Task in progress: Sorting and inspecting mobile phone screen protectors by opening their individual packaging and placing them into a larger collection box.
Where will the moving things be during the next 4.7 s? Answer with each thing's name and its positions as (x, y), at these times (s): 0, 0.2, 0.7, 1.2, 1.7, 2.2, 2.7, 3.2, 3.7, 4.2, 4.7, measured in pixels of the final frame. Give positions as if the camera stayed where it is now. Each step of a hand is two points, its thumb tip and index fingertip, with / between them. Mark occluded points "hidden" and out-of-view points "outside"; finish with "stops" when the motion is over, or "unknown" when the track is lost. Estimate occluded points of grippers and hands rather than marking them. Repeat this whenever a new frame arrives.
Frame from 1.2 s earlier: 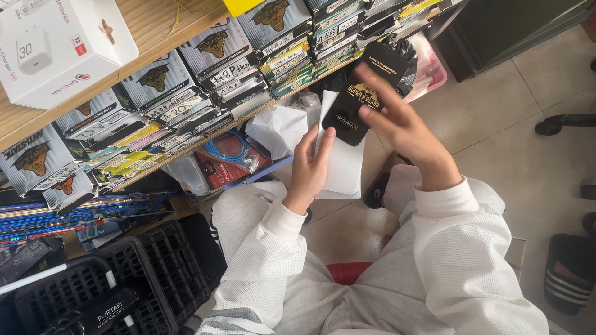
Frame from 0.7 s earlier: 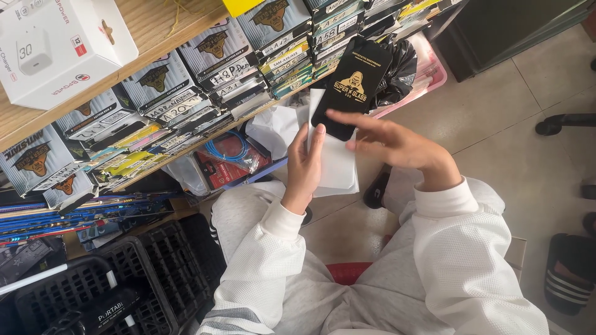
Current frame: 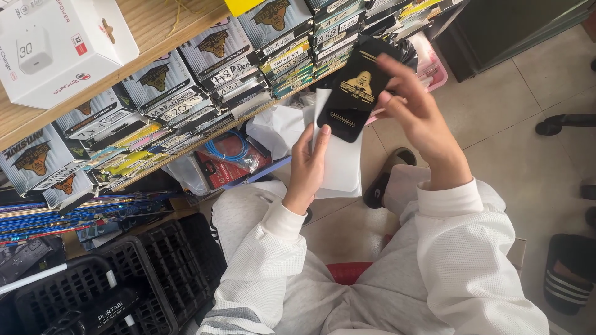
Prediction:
black screen protector with gold logo: (358, 89) (371, 94) (359, 90) (366, 95) (363, 94) (369, 92) (364, 109) (400, 68) (373, 93) (358, 118) hidden
stack of white paper sleeves: (338, 151) (343, 154) (336, 151) (341, 153) (340, 152) (343, 153) (348, 166) (350, 163) (345, 165) (344, 165) (340, 163)
left hand: (327, 123)/(336, 128) (334, 132)/(338, 141) (329, 128)/(335, 122) (332, 130)/(339, 136) (330, 130)/(330, 124) (338, 129)/(342, 123) (330, 131)/(339, 135) (339, 133)/(343, 143) (337, 133)/(342, 134) (336, 134)/(341, 137) (330, 131)/(336, 136)
right hand: (381, 95)/(380, 63) (393, 84)/(410, 39) (345, 146)/(326, 115) (384, 91)/(391, 49) (381, 92)/(382, 57) (373, 92)/(371, 84) (361, 107)/(363, 106) (407, 75)/(404, 68) (380, 91)/(375, 80) (373, 105)/(377, 67) (361, 124)/(351, 123)

